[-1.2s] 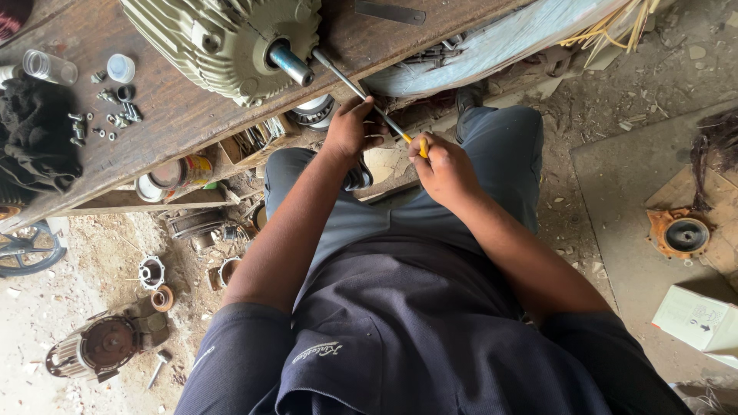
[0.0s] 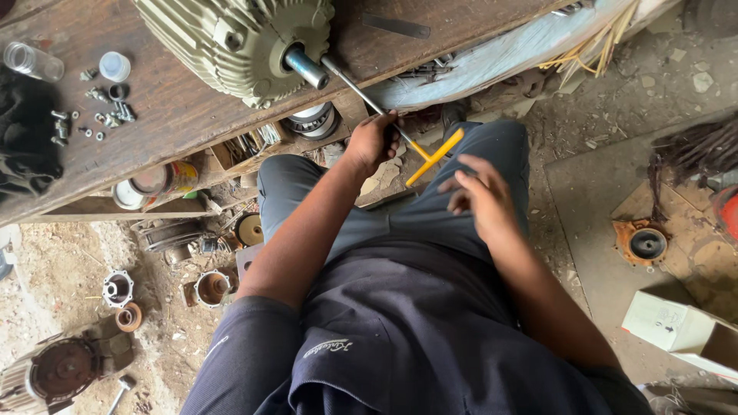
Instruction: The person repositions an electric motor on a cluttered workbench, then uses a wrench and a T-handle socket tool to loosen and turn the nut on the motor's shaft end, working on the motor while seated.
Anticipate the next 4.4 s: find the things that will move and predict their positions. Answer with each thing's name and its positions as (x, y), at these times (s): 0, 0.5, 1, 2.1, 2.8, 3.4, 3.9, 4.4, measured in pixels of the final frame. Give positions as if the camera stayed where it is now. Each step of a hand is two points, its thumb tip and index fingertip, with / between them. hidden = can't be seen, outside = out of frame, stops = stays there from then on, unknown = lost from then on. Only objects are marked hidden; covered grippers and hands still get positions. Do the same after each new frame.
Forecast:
T-handle socket wrench with yellow grip: (393, 123) (393, 122) (394, 118) (393, 117) (393, 114) (393, 112) (396, 103) (393, 111)
left hand: (392, 111)/(399, 124) (390, 107)/(401, 120) (390, 105)/(402, 119) (388, 104)/(402, 117) (388, 101)/(402, 114) (385, 96)/(401, 111) (387, 90)/(401, 104) (386, 100)/(401, 113)
right hand: (459, 175)/(458, 156) (463, 171)/(459, 155) (442, 177)/(436, 151) (463, 154)/(449, 144) (479, 142)/(454, 155) (486, 144)/(461, 144) (483, 156)/(473, 155) (486, 144)/(468, 143)

